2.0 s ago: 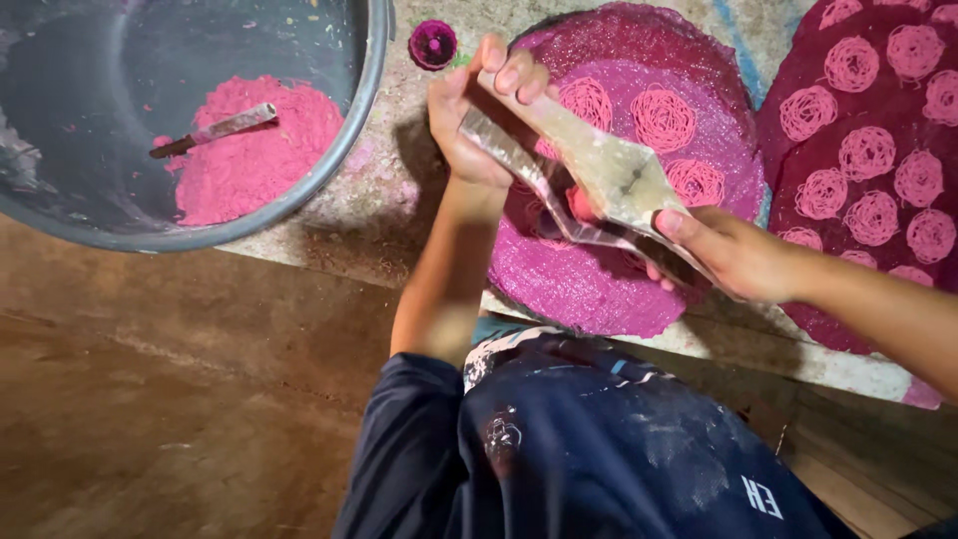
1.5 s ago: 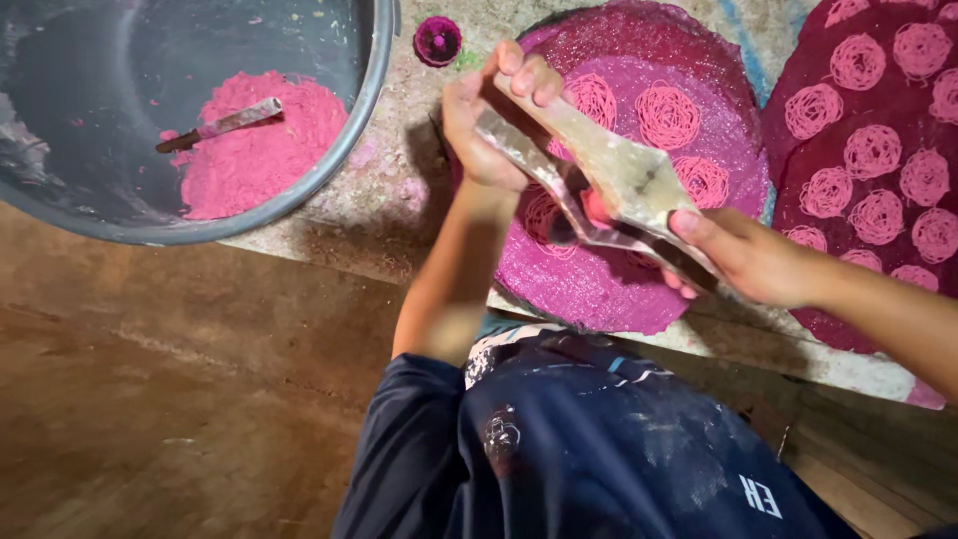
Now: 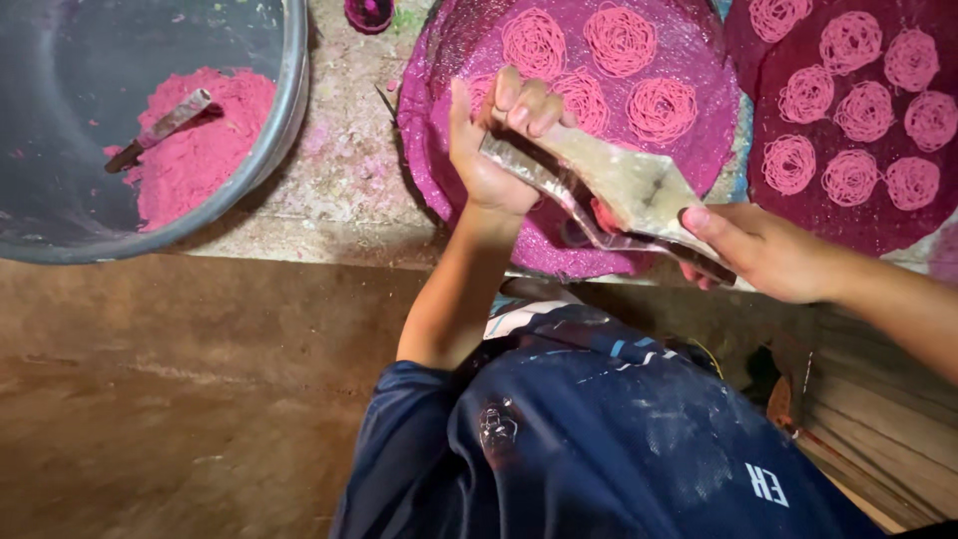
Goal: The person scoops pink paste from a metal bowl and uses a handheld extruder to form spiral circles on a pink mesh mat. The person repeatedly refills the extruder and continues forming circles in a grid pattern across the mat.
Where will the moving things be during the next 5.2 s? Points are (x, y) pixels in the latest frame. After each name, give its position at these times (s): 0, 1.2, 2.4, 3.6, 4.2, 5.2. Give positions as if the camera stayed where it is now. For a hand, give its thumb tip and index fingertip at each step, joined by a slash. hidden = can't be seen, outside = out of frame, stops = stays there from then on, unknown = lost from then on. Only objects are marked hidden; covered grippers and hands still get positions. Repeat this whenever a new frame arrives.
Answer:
wooden handheld extruder press: (621, 195) (624, 154) outside outside outside outside
round pink mesh mat: (584, 120) (584, 120) (584, 120) (675, 224) outside (841, 269)
left hand: (459, 82)/(502, 116) (452, 48)/(501, 70) (402, 292)/(405, 265) (501, 204)/(486, 197) (790, 156)/(780, 155) (465, 282)/(461, 270)
right hand: (691, 210)/(694, 271) (694, 172)/(698, 209) outside (733, 172)/(743, 173) outside (557, 60)/(586, 3)

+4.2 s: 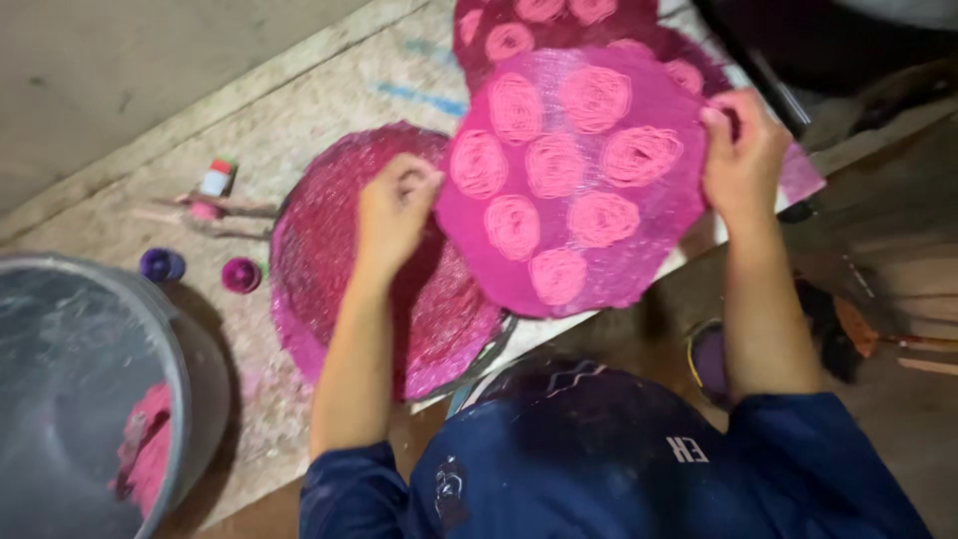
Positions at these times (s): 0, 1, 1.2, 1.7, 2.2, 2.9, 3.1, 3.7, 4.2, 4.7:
wooden handheld extruder press: (207, 216) (245, 183) (235, 191) (282, 255) (309, 258) (291, 243) (297, 257) (316, 233) (308, 216) (223, 267)
round pink mesh mat: (572, 177) (636, 214) stops
left hand: (438, 182)/(433, 184) (294, 406)/(291, 398) (291, 444)/(285, 440) (97, 315)/(138, 249) (152, 271)/(188, 274) (133, 266)/(168, 267) (132, 278)/(167, 279) (176, 247)/(202, 251) (280, 241)/(332, 227) (229, 307)/(209, 305)
right hand: (709, 114)/(712, 111) (284, 209)/(276, 165) (253, 210)/(241, 163) (323, 238)/(357, 279) (324, 251)/(379, 272) (302, 234)/(362, 248) (309, 243)/(365, 263) (329, 216)/(384, 229) (327, 209)/(364, 217) (253, 299)/(262, 256)

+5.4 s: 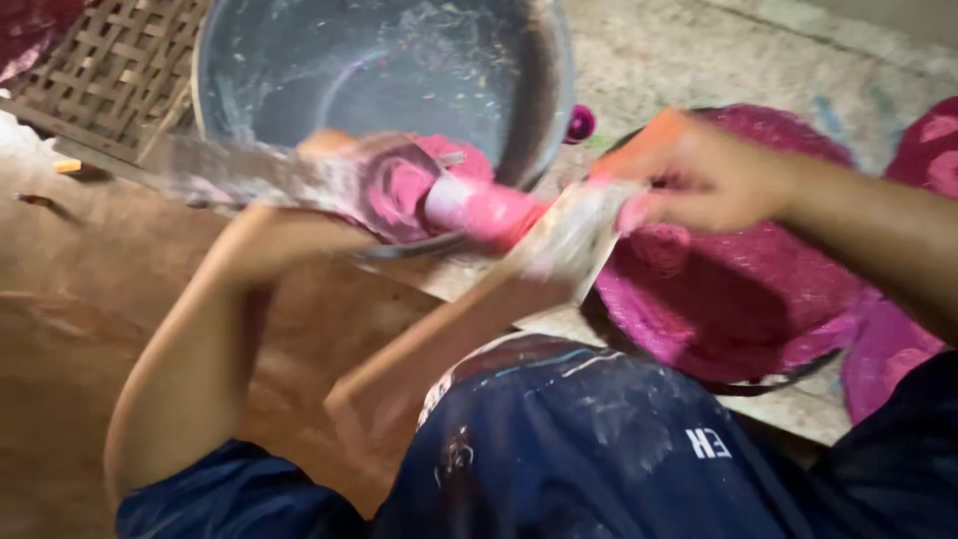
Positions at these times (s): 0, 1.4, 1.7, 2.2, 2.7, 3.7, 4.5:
wooden handheld extruder press: (449, 210) (196, 153) (212, 148) (275, 161) (237, 140) (261, 131) (273, 152)
metal knife spatula: hidden (404, 245) (432, 198) (371, 168) (392, 135) (429, 140) (419, 168)
left hand: (404, 224)/(410, 184) (231, 150)/(182, 108) (242, 157)/(176, 94) (302, 180)/(299, 158) (268, 165)/(254, 131) (255, 128)/(203, 60) (308, 172)/(253, 98)
right hand: (623, 232)/(606, 216) (367, 255)/(344, 232) (409, 197)/(400, 193) (329, 165)/(307, 150) (365, 138)/(344, 123) (345, 132)/(353, 127) (323, 172)/(320, 163)

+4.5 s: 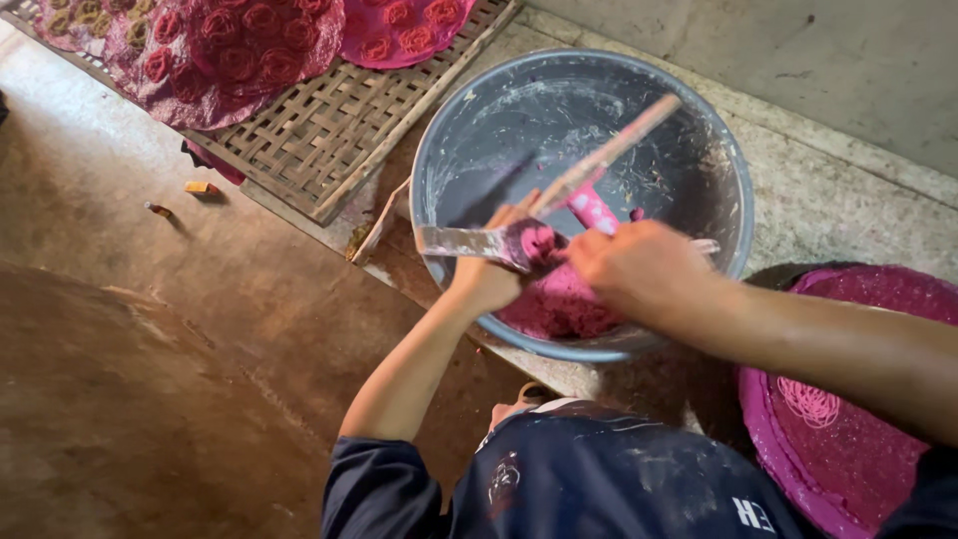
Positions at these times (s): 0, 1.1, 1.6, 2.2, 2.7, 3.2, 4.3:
wooden handheld extruder press: (531, 235) (945, 385) outside outside outside outside outside
metal knife spatula: (584, 250) (551, 258) stops
left hand: (555, 256)/(531, 188) (873, 421)/(894, 368) outside (884, 272)/(922, 258) (846, 260)/(864, 265) (856, 239)/(882, 243) (804, 381)/(826, 374)
right hand: (605, 264)/(600, 255) outside outside outside outside outside outside

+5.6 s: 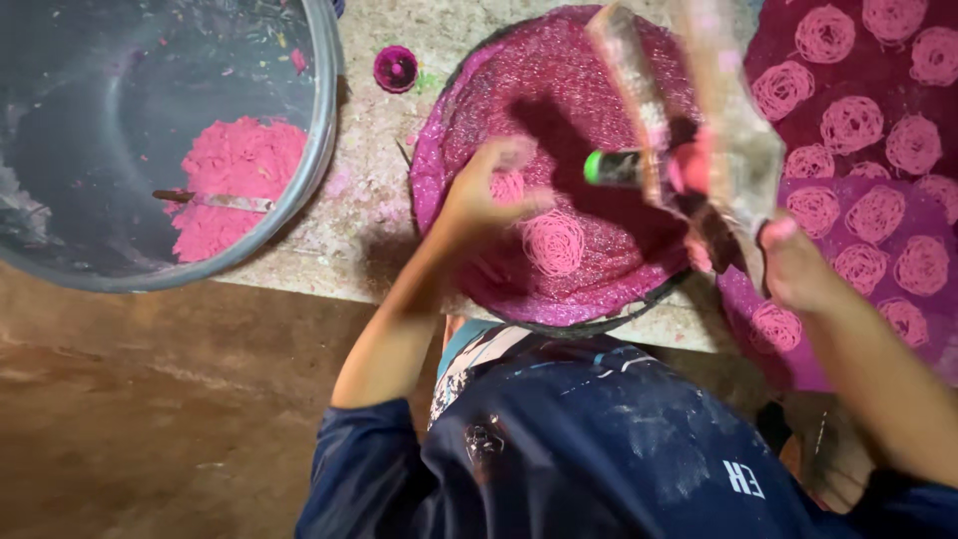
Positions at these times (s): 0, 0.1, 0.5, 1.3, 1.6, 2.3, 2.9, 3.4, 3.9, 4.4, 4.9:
wooden handheld extruder press: (704, 157) (641, 158) (576, 126) (582, 99) (589, 108) (599, 78) (534, 93) (526, 93) (527, 91) (537, 70) (560, 23)
left hand: (559, 194)/(540, 147) (449, 99)/(531, 54) (427, 31)/(461, 53) (430, 7)/(464, 27) (442, 22)/(474, 38) (524, 144)/(531, 119) (396, 5)/(421, 32) (388, 4)/(410, 30) (403, 9)/(416, 36) (444, 26)/(503, 49) (473, 129)/(457, 85)
right hand: (778, 222)/(697, 243) (715, 202)/(668, 250) (632, 146)/(650, 193) (641, 116)/(661, 161) (649, 121)/(671, 165) (655, 110)/(655, 129) (589, 107)/(608, 138) (579, 102)/(601, 131) (589, 99)/(616, 135) (594, 84)/(615, 108) (613, 59)/(617, 64)

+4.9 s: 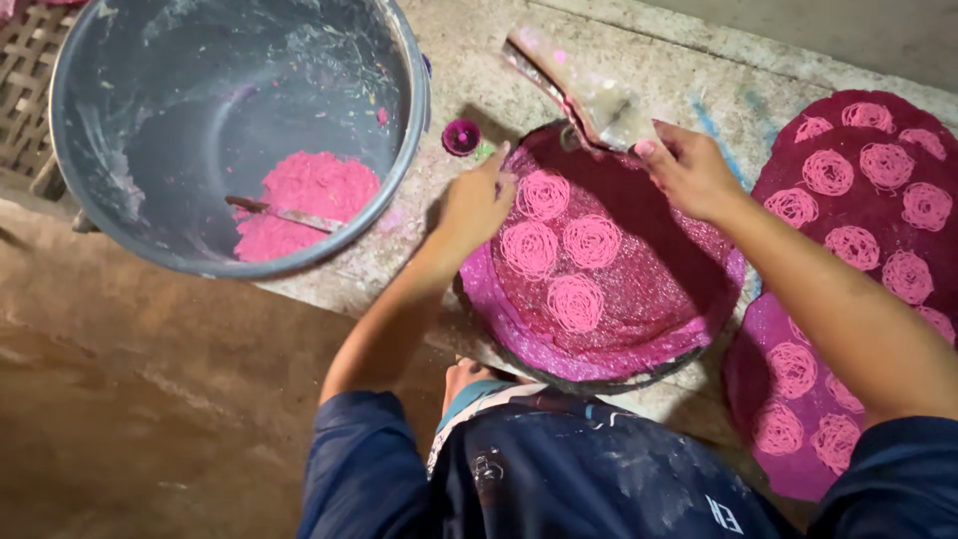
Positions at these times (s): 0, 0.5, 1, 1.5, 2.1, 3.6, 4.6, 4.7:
wooden handheld extruder press: (596, 112) (466, 326) (77, 318) outside outside outside outside outside
metal knife spatula: (284, 214) (284, 214) (284, 214) (284, 214) (270, 143) (242, 244) (162, 232) (188, 161)
left hand: (510, 182)/(504, 146) (444, 374)/(486, 320) (46, 313)/(81, 275) outside/(11, 234) outside outside outside outside
right hand: (634, 144)/(637, 151) (565, 349)/(552, 239) (245, 379)/(250, 325) (159, 225)/(146, 181) (175, 194)/(143, 161) (127, 270)/(137, 264) (63, 285)/outside (130, 240)/(114, 196)

